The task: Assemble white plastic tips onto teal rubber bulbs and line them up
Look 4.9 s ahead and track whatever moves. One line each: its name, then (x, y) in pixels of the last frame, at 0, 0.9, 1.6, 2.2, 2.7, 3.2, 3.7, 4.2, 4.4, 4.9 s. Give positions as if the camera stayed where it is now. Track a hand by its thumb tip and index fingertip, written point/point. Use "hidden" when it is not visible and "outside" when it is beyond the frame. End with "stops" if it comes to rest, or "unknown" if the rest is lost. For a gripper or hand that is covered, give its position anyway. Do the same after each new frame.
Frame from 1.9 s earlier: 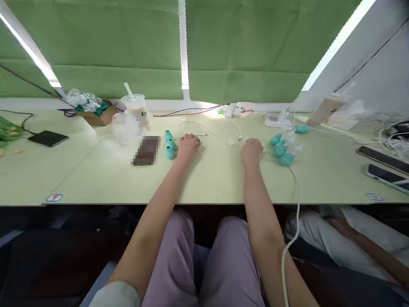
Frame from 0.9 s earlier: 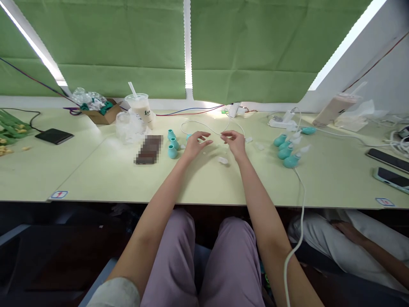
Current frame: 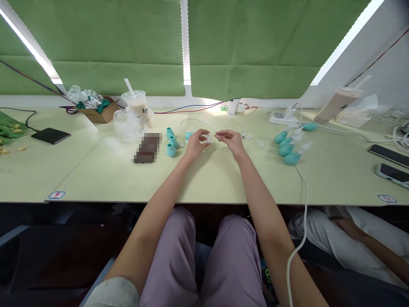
translucent plastic collar: (207, 137) (211, 136) (212, 135) (212, 135) (212, 135) (222, 135) (216, 139) (213, 139) (211, 140) (210, 136)
white plastic tip: (199, 144) (199, 144) (199, 144) (199, 144) (199, 144) (199, 144) (200, 143) (200, 142) (203, 136) (204, 134)
left hand: (210, 144)/(210, 132) (210, 143)/(214, 129) (212, 134)/(213, 132) (213, 135)/(212, 132) (214, 135)/(213, 133) (196, 138)/(199, 137) (199, 145)/(198, 144) (201, 143)/(202, 142) (202, 139)/(202, 137) (205, 136)/(203, 134)
right hand: (216, 136)/(216, 134) (213, 133)/(214, 130) (213, 133)/(213, 131) (215, 131)/(211, 131) (212, 134)/(212, 132) (224, 129)/(222, 128) (215, 133)/(214, 133) (214, 134)/(211, 133) stops

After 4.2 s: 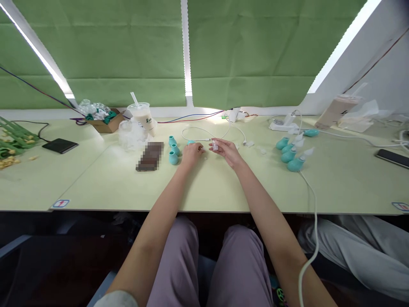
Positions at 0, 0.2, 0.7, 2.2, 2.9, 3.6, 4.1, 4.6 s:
white plastic tip: (202, 149) (205, 144) (206, 141) (209, 152) (210, 149) (211, 146) (211, 144) (208, 143)
left hand: (203, 151)/(204, 150) (204, 146)/(204, 145) (207, 143)/(205, 141) (205, 150)/(209, 154) (208, 148)/(212, 150) (212, 146)/(213, 145) (213, 147)/(213, 142) (212, 141)/(208, 144)
right hand: (215, 142)/(212, 140) (212, 143)/(208, 141) (213, 143)/(210, 139) (211, 150)/(213, 149) (213, 147)/(212, 146) (214, 146)/(212, 145) (213, 143)/(210, 142) (211, 146)/(208, 147)

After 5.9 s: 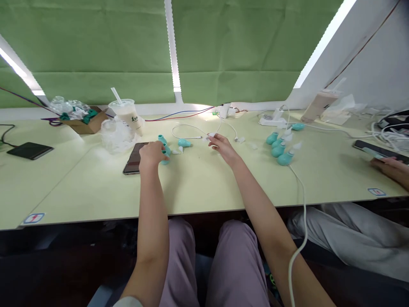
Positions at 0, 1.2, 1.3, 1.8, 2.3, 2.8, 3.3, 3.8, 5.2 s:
teal rubber bulb: (164, 158) (197, 147) (198, 147) (199, 147) (199, 149) (201, 153) (200, 143) (211, 139) (217, 142)
translucent plastic collar: (210, 136) (206, 143) (206, 144) (207, 145) (207, 148) (208, 151) (207, 139) (219, 133) (222, 132)
white plastic tip: (213, 134) (212, 141) (212, 141) (212, 144) (212, 148) (212, 150) (212, 136) (224, 129) (224, 126)
left hand: (168, 160)/(163, 153) (204, 146)/(202, 147) (204, 147)/(202, 147) (202, 149)/(201, 145) (205, 149)/(203, 149) (206, 152)/(204, 151) (207, 142)/(203, 137) (189, 134)/(189, 132) (195, 140)/(197, 147)
right hand: (209, 138)/(208, 137) (208, 142)/(208, 139) (207, 143)/(208, 141) (208, 145)/(205, 143) (207, 149)/(206, 146) (207, 152)/(205, 149) (209, 141)/(211, 125) (209, 138)/(207, 137) (212, 140)/(214, 141)

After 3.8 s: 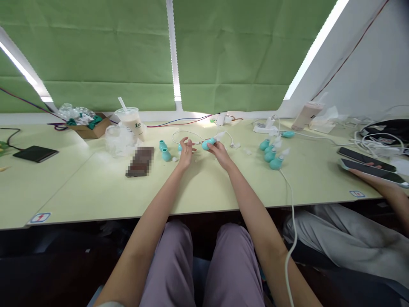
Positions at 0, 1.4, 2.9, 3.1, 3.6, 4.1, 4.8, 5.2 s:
teal rubber bulb: (208, 144) (214, 147) (262, 167) (262, 167) (259, 167) (278, 174) (282, 171) (282, 171)
translucent plastic collar: (216, 139) (219, 138) (252, 168) (252, 168) (252, 167) (287, 169) (290, 165) (290, 165)
white plastic tip: (220, 136) (221, 132) (245, 169) (245, 169) (245, 168) (292, 164) (294, 160) (294, 160)
left hand: (189, 139)/(189, 138) (194, 145)/(196, 151) (197, 152)/(199, 156) stops
right hand: (207, 143)/(205, 142) (210, 145)/(211, 146) (272, 161)/(278, 159) (272, 162)/(279, 157) (265, 172)/(255, 164) (276, 175)/(284, 168) stops

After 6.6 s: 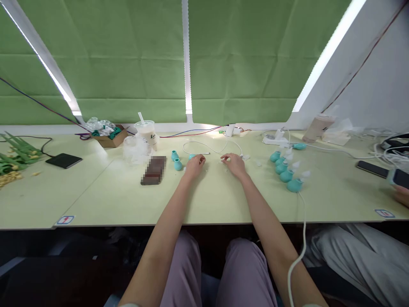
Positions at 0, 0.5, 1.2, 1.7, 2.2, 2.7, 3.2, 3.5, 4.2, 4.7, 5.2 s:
translucent plastic collar: (233, 159) (233, 159) (223, 154) (213, 157) (205, 155) (205, 156) (208, 165) (208, 165) (208, 165) (214, 159) (214, 160)
left hand: (204, 160)/(205, 161) (206, 165)/(205, 163) (212, 162)/(210, 154) (212, 159)/(211, 159) (204, 153)/(205, 154) (205, 154)/(206, 156) (207, 165)/(206, 166) (195, 157)/(197, 155) (197, 161)/(197, 164) (213, 160)/(215, 158) (213, 160)/(214, 159)
right hand: (222, 159)/(220, 158) (241, 159)/(236, 157) (223, 152)/(220, 152) (217, 156)/(217, 156) (208, 171)/(206, 172) (215, 168)/(212, 167) (218, 169)/(215, 167) (225, 159)/(222, 158) (221, 159)/(221, 159) (218, 157)/(217, 156) (217, 158)/(216, 159)

